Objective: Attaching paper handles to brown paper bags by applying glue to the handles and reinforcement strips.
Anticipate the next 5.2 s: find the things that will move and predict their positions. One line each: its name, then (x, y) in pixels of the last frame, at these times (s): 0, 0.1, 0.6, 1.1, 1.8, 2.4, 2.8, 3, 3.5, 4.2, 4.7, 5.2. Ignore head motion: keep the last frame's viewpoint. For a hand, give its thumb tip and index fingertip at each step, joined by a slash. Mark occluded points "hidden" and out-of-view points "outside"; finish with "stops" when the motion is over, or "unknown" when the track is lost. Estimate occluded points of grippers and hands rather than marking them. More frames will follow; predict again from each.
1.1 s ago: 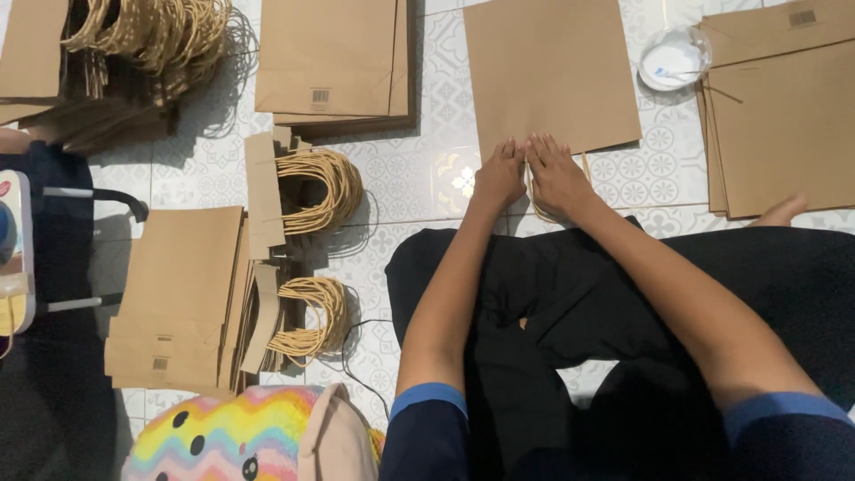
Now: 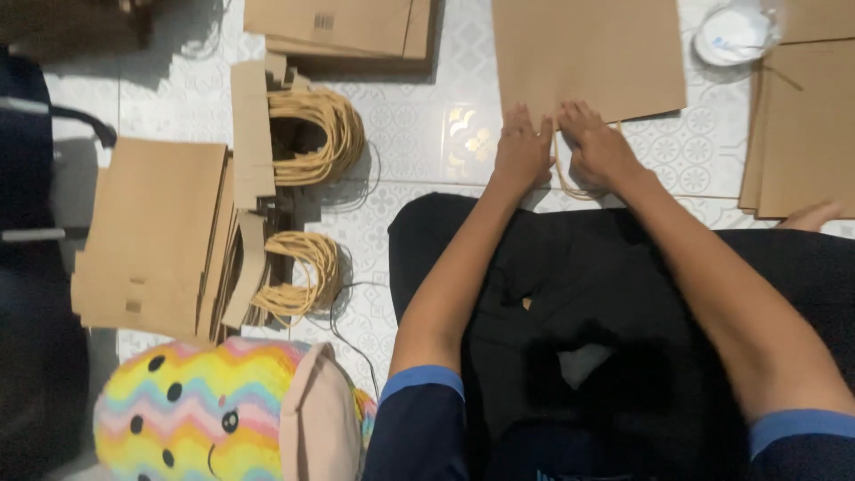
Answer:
brown paper bag with twisted handles: (588, 32) (588, 32) (588, 32) (588, 32) (588, 32) (618, 59) (616, 45) (612, 50) (612, 35) (625, 47) (608, 51) (602, 38)
left hand: (553, 159)/(546, 116) (553, 156)/(549, 110) (544, 148)/(536, 106) (540, 128)/(553, 93) (534, 133)/(541, 111) (551, 132)/(557, 102) (567, 135)/(587, 112) (565, 144)/(585, 123) (572, 127)/(584, 114) (558, 145)/(556, 132) (523, 167)/(541, 146) (530, 166)/(545, 141)
right hand: (580, 148)/(557, 114) (579, 136)/(559, 103) (563, 140)/(556, 111) (562, 125)/(556, 89) (565, 135)/(546, 104) (649, 137)/(635, 111) (606, 145)/(597, 109) (604, 122)/(606, 85) (602, 147)/(596, 111) (633, 165)/(625, 132) (570, 167)/(558, 138) (567, 165)/(548, 134)

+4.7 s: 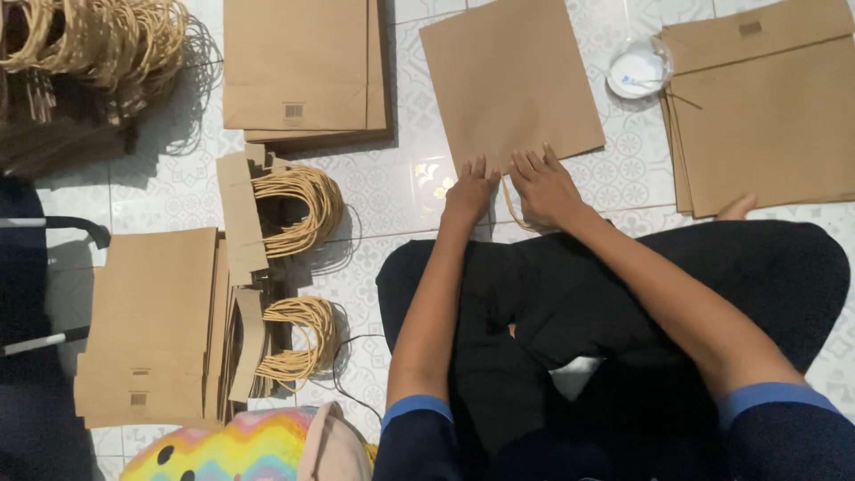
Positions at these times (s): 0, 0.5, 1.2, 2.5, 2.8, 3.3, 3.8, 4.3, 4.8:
brown paper bag with twisted handles: (512, 84) (509, 78) (529, 77) (512, 72) stops
left hand: (484, 192)/(497, 171) (490, 190)/(501, 166) (503, 170)/(502, 152) (477, 185)/(480, 156) (486, 184)/(492, 164) (481, 190)/(485, 161) (476, 160)/(456, 143) (480, 151)/(459, 145) (469, 145)/(444, 135)
right hand: (524, 185)/(509, 162) (521, 185)/(499, 160) (532, 190)/(513, 160) (531, 173)/(521, 139) (521, 171)/(499, 142) (519, 177)/(504, 154) (563, 145)/(584, 113) (559, 142)/(580, 119) (571, 114)/(587, 103)

